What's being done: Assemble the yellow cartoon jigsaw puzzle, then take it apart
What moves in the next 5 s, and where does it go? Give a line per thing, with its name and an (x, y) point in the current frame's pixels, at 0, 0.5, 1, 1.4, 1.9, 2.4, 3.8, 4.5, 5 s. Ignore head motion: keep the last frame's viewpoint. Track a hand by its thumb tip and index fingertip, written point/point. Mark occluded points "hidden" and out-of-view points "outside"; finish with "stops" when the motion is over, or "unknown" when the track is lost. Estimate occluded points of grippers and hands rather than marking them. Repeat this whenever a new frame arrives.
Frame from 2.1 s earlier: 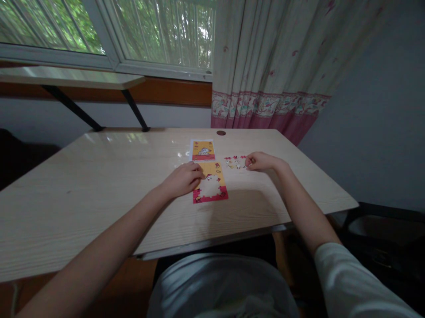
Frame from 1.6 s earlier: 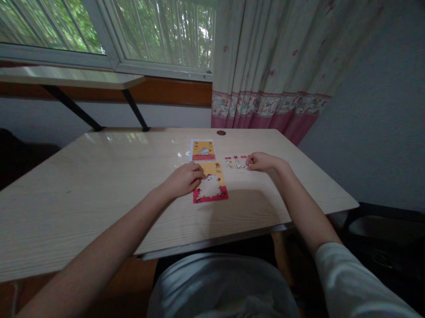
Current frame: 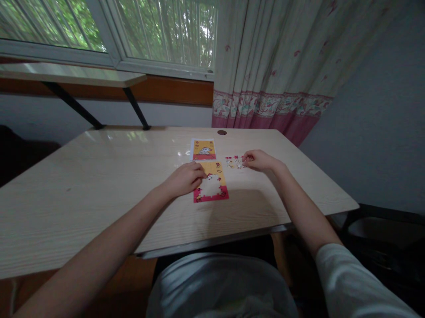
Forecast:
white cartoon puzzle piece: hidden hidden hidden (216, 169) (207, 166) (208, 169) (214, 176) stops
left hand: (200, 179)/(206, 180) (201, 179)/(206, 180) (201, 179)/(206, 180) (206, 175)/(208, 175) (205, 168)/(205, 171) (206, 169)/(206, 172) (205, 180)/(211, 179) (204, 178)/(212, 177) (194, 174)/(202, 174)
right hand: (244, 165)/(244, 164) (230, 163)/(230, 162) (231, 163)/(230, 161) (218, 170)/(218, 168) (213, 171)/(212, 163) (213, 173)/(212, 167) (218, 179)/(217, 175) (220, 177)/(218, 179) (229, 170)/(225, 171)

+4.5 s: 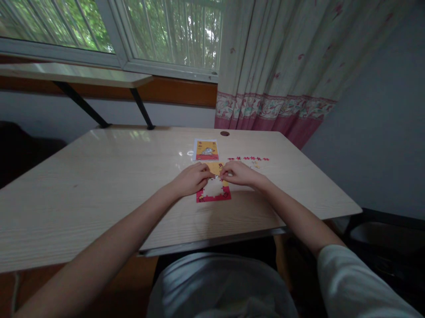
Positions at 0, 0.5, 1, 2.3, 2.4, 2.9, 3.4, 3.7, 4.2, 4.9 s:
white cartoon puzzle piece: hidden hidden hidden (229, 168) (219, 175) (211, 175) (213, 169) (213, 168) (213, 170) (214, 180)
left hand: (207, 178)/(215, 177) (197, 174)/(205, 174) (198, 174)/(204, 175) (201, 175)/(206, 176) (203, 175)/(208, 176) (209, 175)/(210, 178) (208, 170)/(207, 173) (210, 170)/(209, 172) (209, 171)/(210, 173) (200, 180)/(210, 182)
right hand: (223, 178)/(221, 179) (231, 170)/(228, 171) (258, 161)/(257, 163) (229, 170)/(230, 168) (219, 177)/(220, 175) (214, 174)/(213, 172) (218, 170)/(217, 169) (219, 169)/(219, 169) (218, 172)/(218, 171) (218, 181)/(218, 180)

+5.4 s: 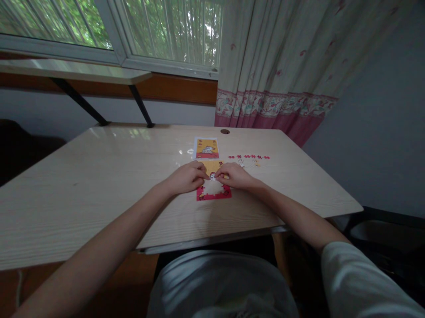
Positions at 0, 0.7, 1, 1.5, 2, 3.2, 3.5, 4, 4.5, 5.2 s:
white cartoon puzzle piece: hidden hidden hidden (242, 165) (242, 165) (222, 170) (217, 171) (215, 169) (214, 169) (212, 165)
left hand: (201, 179)/(210, 181) (200, 179)/(209, 179) (198, 176)/(206, 177) (197, 175)/(204, 175) (198, 174)/(204, 176) (207, 177)/(213, 177) (213, 174)/(214, 176) (213, 171)/(212, 173) (211, 170)/(211, 172) (209, 167)/(209, 168)
right hand: (219, 178)/(216, 179) (220, 176)/(217, 177) (230, 166)/(227, 167) (258, 157)/(256, 159) (250, 163)/(249, 166) (223, 171)/(220, 169) (219, 170)/(215, 168) (219, 165)/(215, 162) (217, 169)/(215, 168) (213, 171)/(216, 166)

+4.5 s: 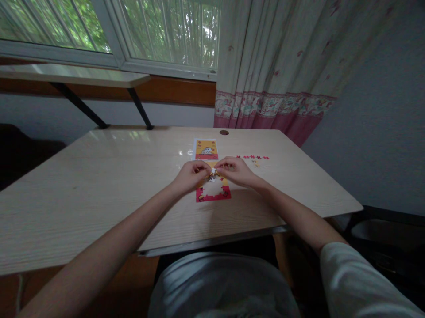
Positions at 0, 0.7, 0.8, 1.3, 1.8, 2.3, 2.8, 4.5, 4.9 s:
white cartoon puzzle piece: (213, 170) (211, 166) (211, 166) (215, 172) (217, 178) stops
left hand: (211, 171)/(211, 174) (208, 168)/(208, 170) (208, 168)/(208, 170) (207, 170)/(209, 172) (206, 181)/(214, 180) (207, 182)/(215, 180) (208, 182)/(215, 179) (195, 171)/(200, 171) (196, 171)/(199, 171)
right hand: (217, 170)/(215, 170) (212, 173)/(215, 167) (213, 172)/(214, 164) (219, 175)/(219, 171) (221, 182)/(219, 177) (221, 175)/(221, 175) (220, 176)/(220, 176) (260, 157)/(259, 158) (257, 165)/(261, 165)

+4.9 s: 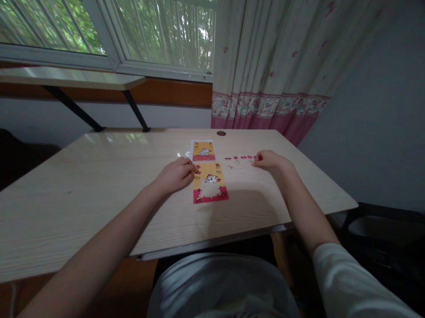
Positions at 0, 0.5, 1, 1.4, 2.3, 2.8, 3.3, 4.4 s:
white puzzle piece with dark lines: (236, 163) (236, 163) (236, 163) (236, 163) (233, 163) (212, 169) (208, 170) (240, 164)
left hand: (193, 172)/(196, 172) (193, 172)/(197, 173) (193, 173)/(197, 173) (193, 172)/(196, 173) (193, 173)/(198, 174) (205, 176)/(209, 176) (206, 172)/(206, 175) (202, 171)/(203, 174)
right hand: (254, 165)/(258, 165) (252, 163)/(253, 163) (253, 157)/(253, 160) (247, 159)/(246, 161) (234, 165)/(232, 163) (212, 170)/(215, 168) (210, 172)/(213, 171) (244, 162)/(243, 165)

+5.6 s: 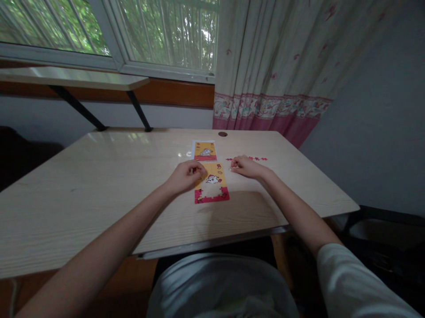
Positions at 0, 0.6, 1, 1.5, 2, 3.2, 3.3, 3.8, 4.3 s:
yellow and white puzzle piece: (231, 168) (216, 170) (211, 173) (209, 170) (207, 166) (205, 183) (205, 183) (206, 180) (227, 168)
right hand: (232, 170)/(232, 169) (218, 173)/(217, 172) (211, 176)/(211, 172) (211, 171)/(211, 165) (210, 172)/(211, 165) (206, 186)/(206, 180) (206, 186)/(206, 180) (208, 182)/(208, 177) (229, 169)/(228, 165)

